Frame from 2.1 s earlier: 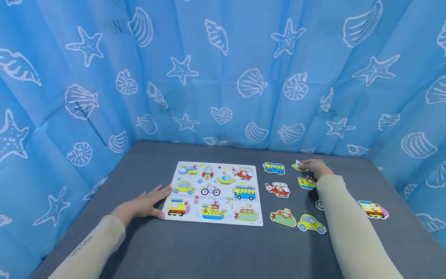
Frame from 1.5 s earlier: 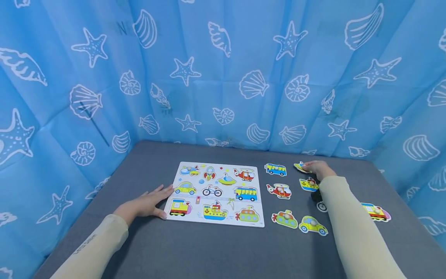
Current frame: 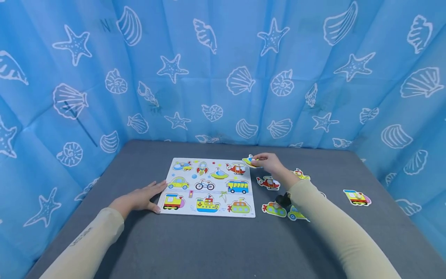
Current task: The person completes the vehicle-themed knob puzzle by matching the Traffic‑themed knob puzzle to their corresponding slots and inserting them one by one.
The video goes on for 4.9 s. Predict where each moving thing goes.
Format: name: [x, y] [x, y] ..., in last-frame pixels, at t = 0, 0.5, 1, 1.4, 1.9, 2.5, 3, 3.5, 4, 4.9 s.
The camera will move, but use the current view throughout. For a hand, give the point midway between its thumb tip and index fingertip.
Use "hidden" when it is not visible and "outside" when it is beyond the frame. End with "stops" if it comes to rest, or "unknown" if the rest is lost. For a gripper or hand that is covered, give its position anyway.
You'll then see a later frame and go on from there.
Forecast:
yellow UFO puzzle piece: [251, 162] [235, 168] [220, 174] stops
right hand: [257, 160] [241, 166] [228, 171] [223, 173] [222, 174] [240, 168] [281, 165] [286, 174] [276, 179] [273, 182]

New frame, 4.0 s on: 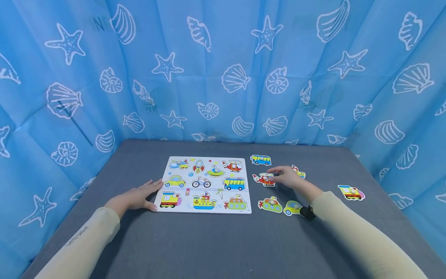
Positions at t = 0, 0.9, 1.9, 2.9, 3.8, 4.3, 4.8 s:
red helicopter puzzle piece: [265, 180] [265, 180] [264, 178] [243, 169] [234, 167] stops
right hand: [271, 176] [269, 179] [268, 176] [248, 167] [239, 165] stops

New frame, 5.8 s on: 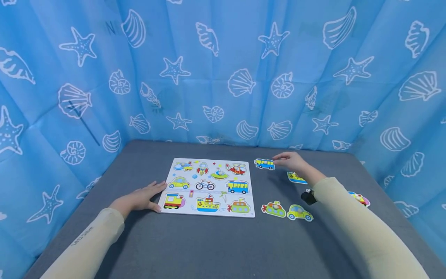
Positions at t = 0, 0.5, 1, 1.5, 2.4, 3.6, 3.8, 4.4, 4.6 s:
yellow car puzzle piece: [300, 213] [300, 213] [300, 213] [300, 213] [300, 213] [301, 213] [300, 213] [291, 203] [285, 198]
right hand: [278, 161] [283, 168] [289, 181] [294, 189] [304, 210] [304, 212] [304, 211] [295, 201] [289, 197]

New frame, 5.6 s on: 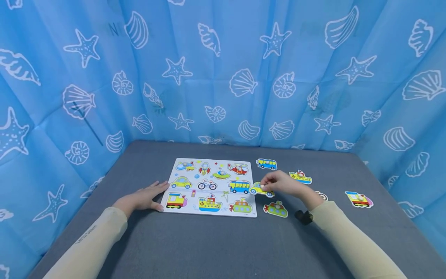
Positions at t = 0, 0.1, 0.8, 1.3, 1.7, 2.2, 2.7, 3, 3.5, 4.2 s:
yellow car puzzle piece: [261, 190] [258, 189] [239, 186] [224, 181] [213, 181] [201, 182] [193, 183] [188, 184] [182, 183] [182, 182]
right hand: [266, 188] [263, 187] [244, 184] [227, 180] [216, 180] [204, 181] [197, 181] [192, 183] [187, 183] [188, 177]

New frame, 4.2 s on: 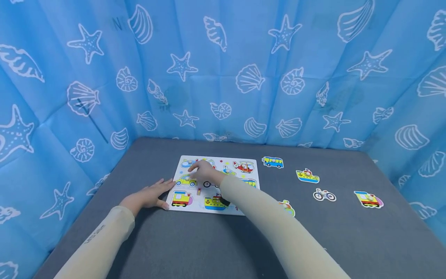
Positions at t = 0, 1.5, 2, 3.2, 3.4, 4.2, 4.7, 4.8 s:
right hand: [193, 175] [264, 170] [273, 173] [304, 181] [309, 183] [323, 189] [327, 192] [328, 192]

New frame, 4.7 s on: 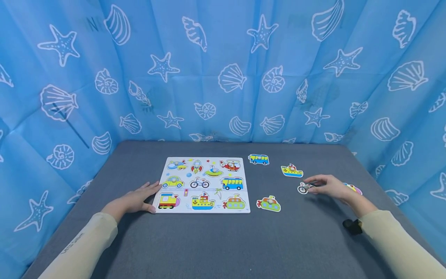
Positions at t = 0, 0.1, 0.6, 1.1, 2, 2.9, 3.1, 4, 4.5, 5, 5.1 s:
bicycle puzzle piece: [307, 188] [307, 188] [308, 188] [309, 188] [309, 187] [285, 181] [278, 180] [258, 178] [248, 178] [237, 177] [235, 177]
right hand: [310, 186] [310, 186] [309, 187] [309, 188] [308, 187] [286, 181] [279, 179] [260, 177] [250, 178] [239, 178] [238, 178]

